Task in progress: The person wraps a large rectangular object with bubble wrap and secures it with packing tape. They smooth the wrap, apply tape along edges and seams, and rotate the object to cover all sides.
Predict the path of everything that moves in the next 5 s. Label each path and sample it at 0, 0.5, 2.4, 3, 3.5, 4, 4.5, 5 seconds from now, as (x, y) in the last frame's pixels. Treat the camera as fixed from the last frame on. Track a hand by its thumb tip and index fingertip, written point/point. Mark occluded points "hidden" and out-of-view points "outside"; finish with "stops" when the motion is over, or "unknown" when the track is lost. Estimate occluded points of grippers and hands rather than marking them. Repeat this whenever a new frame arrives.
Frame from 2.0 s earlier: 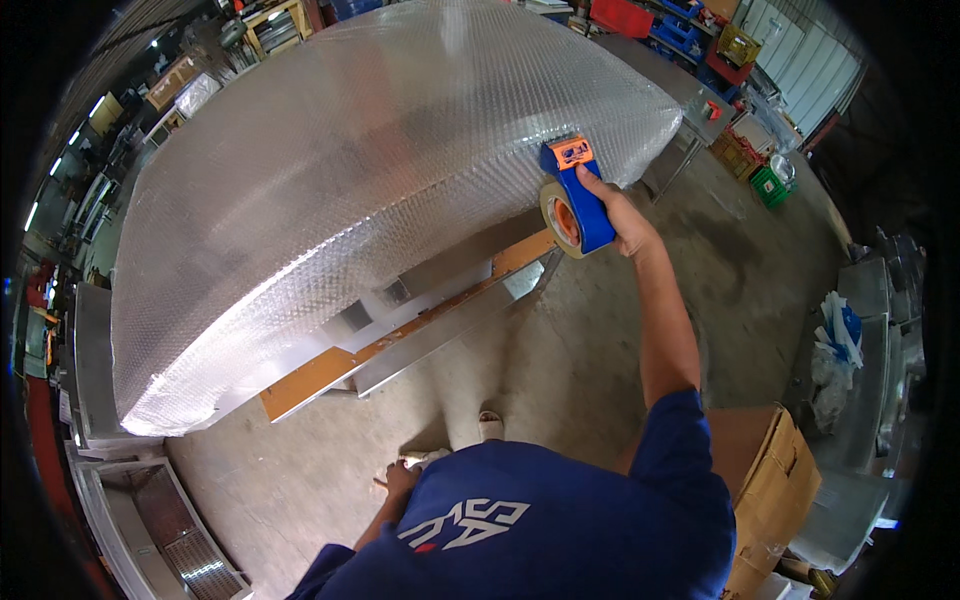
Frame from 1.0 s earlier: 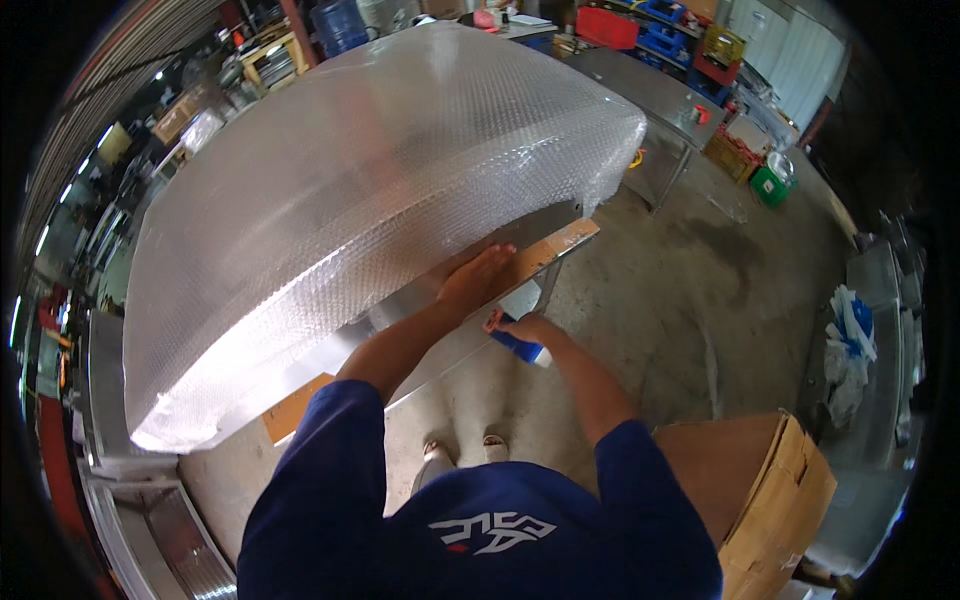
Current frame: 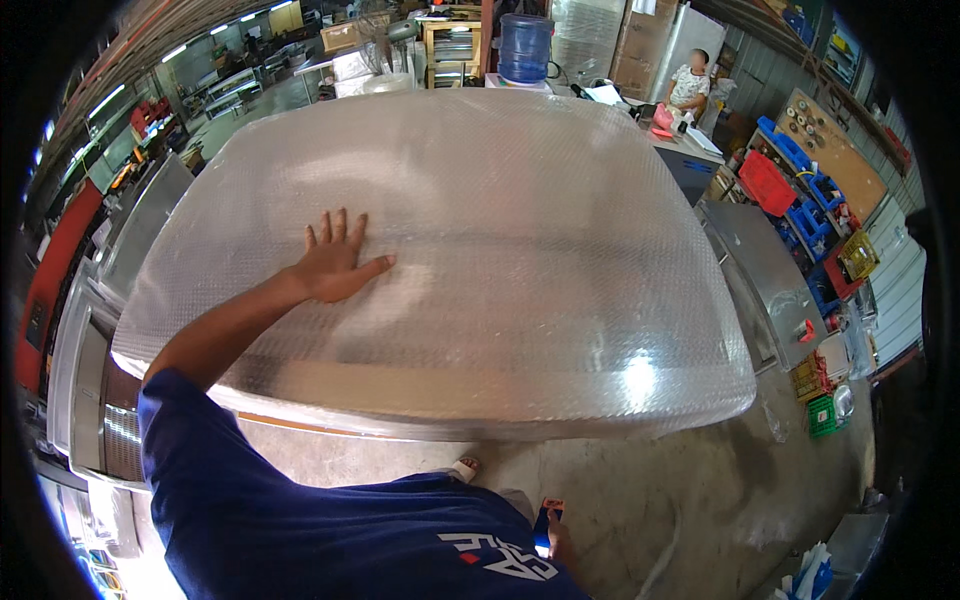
blue and orange tape dispenser: (547, 525) (611, 516) (688, 277) (595, 203) (544, 230) (549, 230) (565, 234) (551, 233)
loose bubble wrap sheet: hidden hidden (444, 262) (444, 262) (444, 262) (444, 262) (450, 283) (447, 247)
left hand: (389, 261)/(358, 217) (606, 255)/(566, 218) (657, 183)/(650, 170) (637, 161)/(631, 163) (597, 207)/(590, 221) (495, 291)/(501, 299) (484, 332)/(486, 344) (486, 270)/(487, 278)
right hand: (549, 518)/(555, 531) (618, 499)/(615, 513) (685, 266)/(681, 277) (589, 196)/(591, 208) (540, 223)/(537, 228) (543, 219)/(541, 231) (559, 224)/(561, 236) (544, 221)/(546, 234)

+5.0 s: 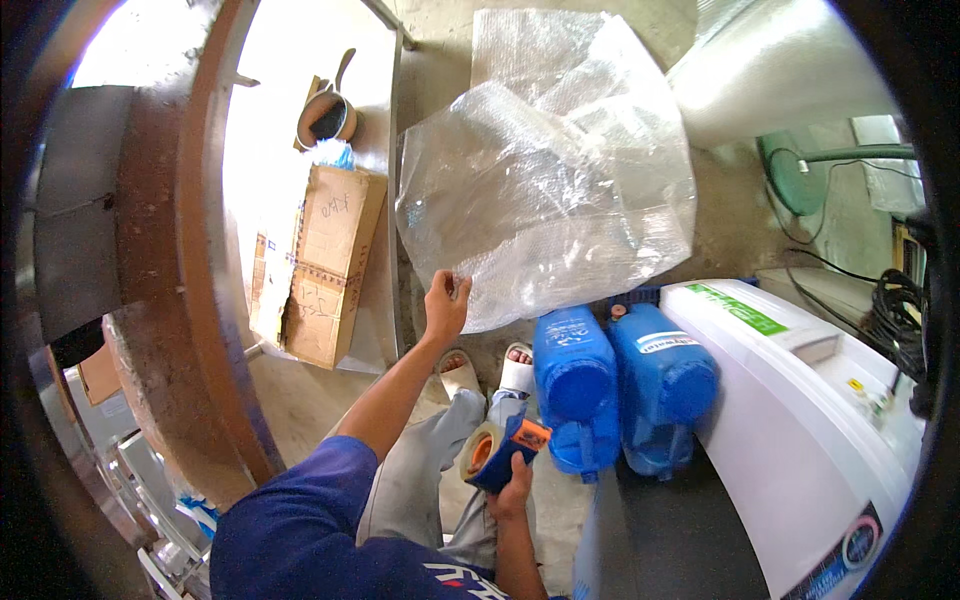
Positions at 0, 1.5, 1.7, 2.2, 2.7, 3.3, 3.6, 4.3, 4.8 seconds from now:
loose bubble wrap sheet: (547, 187) hidden hidden hidden outside outside outside outside outside

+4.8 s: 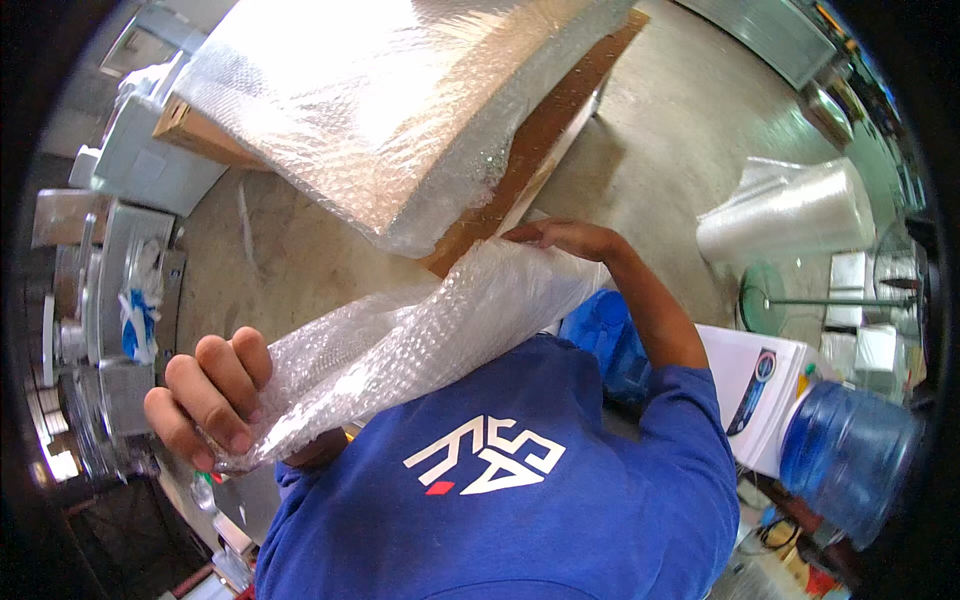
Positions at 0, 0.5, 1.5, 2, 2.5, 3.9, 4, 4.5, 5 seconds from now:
loose bubble wrap sheet: (427, 333) (437, 329) (427, 352) (387, 346) (400, 326) (498, 242) (504, 240) (499, 234) (488, 218)
left hand: (222, 476)/(209, 464) (235, 505)/(214, 514) (172, 504)/(167, 510) (157, 452)/(146, 442) (181, 400)/(180, 386) (294, 267)/(288, 265) (298, 247)/(292, 243) (312, 183)/(303, 180) (330, 171)/(338, 165)
right hand: (543, 253)/(504, 242) (582, 249)/(559, 237) (600, 271)/(592, 272) (582, 274)/(577, 266) (605, 216)/(611, 213) (757, 144)/(761, 142) (753, 133)/(755, 130) (669, 48)/(669, 47) (624, 28)/(624, 26)

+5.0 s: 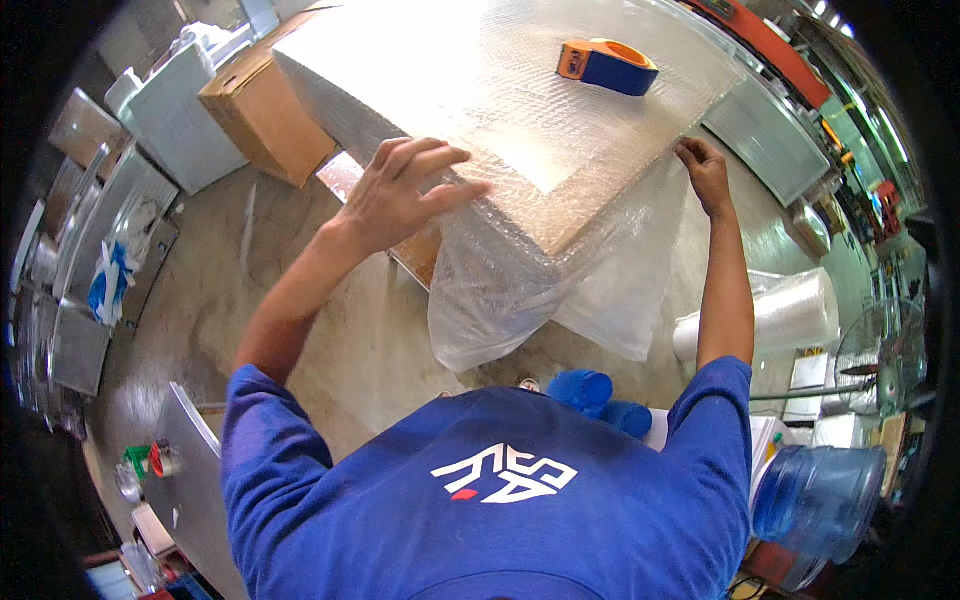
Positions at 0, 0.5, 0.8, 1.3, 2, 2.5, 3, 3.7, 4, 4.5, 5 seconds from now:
blue and orange tape dispenser: (609, 66) (609, 66) (609, 66) (611, 70) (523, 404) (410, 252) (421, 242) stops
loose bubble wrap sheet: (555, 277) (553, 282) (589, 269) (551, 265) (492, 273) (485, 284) (490, 268) (509, 289) (506, 288) (498, 289) (495, 301)
left hand: (456, 191)/(486, 188) (479, 204)/(580, 274) (457, 205)/(560, 278) (451, 220)/(565, 287) (490, 198)/(593, 276) (497, 182)/(609, 272) (504, 192)/(605, 285) (498, 193)/(604, 277) (492, 200)/(603, 282) (498, 213)/(616, 280) (510, 232)/(560, 294)
right hand: (677, 149)/(676, 147) (674, 149)/(675, 147) (673, 157)/(675, 154) (605, 89)/(622, 56) (558, 492)/(588, 429) (389, 256)/(414, 257) (443, 314)/(464, 282) (418, 296)/(438, 294) (448, 290)/(461, 341) (474, 237)/(485, 227) (469, 231)/(483, 216)

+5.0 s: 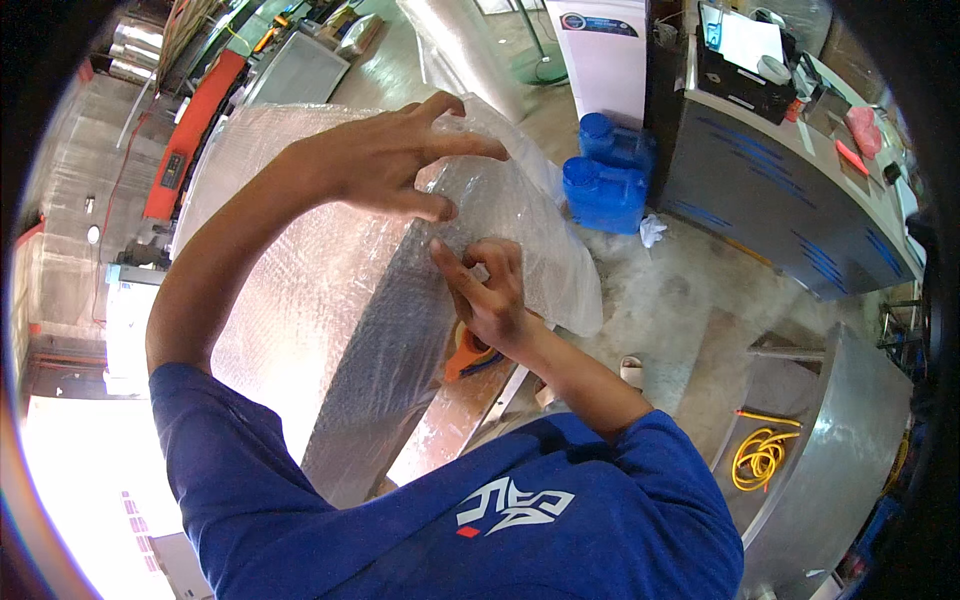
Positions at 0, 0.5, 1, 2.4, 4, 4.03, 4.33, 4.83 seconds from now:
blue and orange tape dispenser: (473, 349) (473, 349) (475, 342) (486, 280) (440, 395) (440, 396) (451, 408) (506, 384)
loose bubble wrap sheet: (518, 217) (503, 221) (509, 223) (473, 167) (475, 269) (475, 269) (471, 258) (475, 248)
left hand: (442, 214)/(493, 150) (429, 220)/(473, 162) (413, 235)/(475, 160) (420, 242)/(488, 157) (493, 171)/(498, 150) (495, 172)/(500, 151) (497, 163)/(502, 141) (512, 151)/(523, 128)
right hand: (451, 279)/(431, 249) (500, 286)/(498, 250) (483, 339)/(475, 321) (546, 243)/(506, 251) (475, 332)/(425, 373) (479, 333)/(427, 373) (474, 345)/(440, 390) (486, 314)/(495, 362)

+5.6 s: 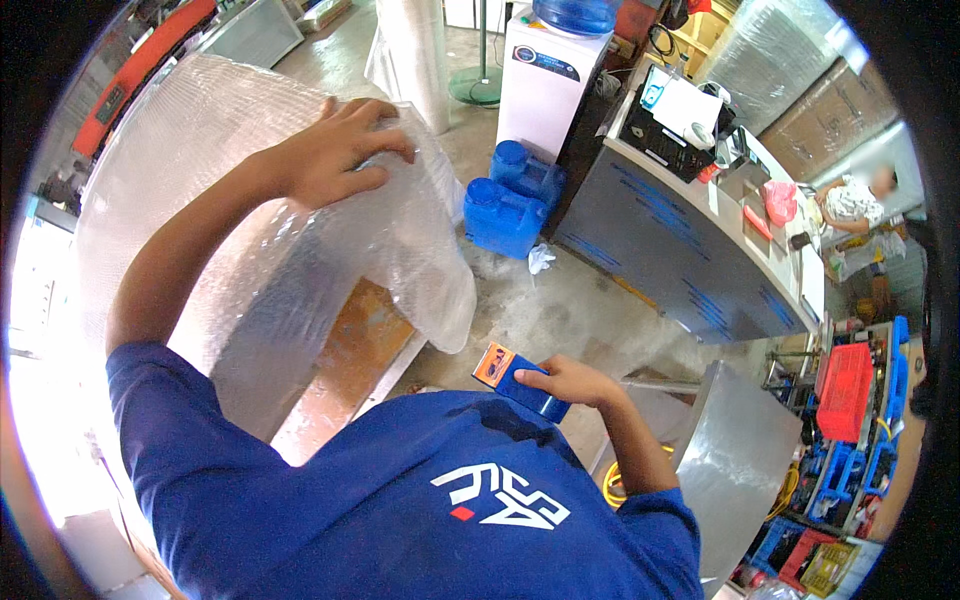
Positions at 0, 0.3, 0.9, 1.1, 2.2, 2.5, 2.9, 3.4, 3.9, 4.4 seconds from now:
blue and orange tape dispenser: (521, 382) (538, 318) (445, 53) (323, 51) (214, 92) stops
loose bubble wrap sheet: (405, 240) (418, 224) (381, 107) (368, 111) (408, 148) (409, 156) (405, 153) (404, 150) (404, 154) (393, 137)
left hand: (375, 177)/(397, 152) (360, 192)/(387, 165) (397, 213)/(420, 176) (411, 207)/(421, 176) (401, 229)/(409, 180) (396, 225)/(409, 194) (396, 232)/(413, 201) (396, 231)/(414, 205) (399, 243)/(415, 203) (401, 227)/(413, 200)
right hand: (516, 374)/(531, 393) (537, 307)/(546, 333) (444, 57)/(443, 69) (331, 57)/(326, 46) (447, 120)/(381, 152) (444, 131)/(388, 162) (417, 112)/(396, 113) (433, 129)/(411, 130) (432, 125)/(418, 121) (356, 96)/(348, 93)

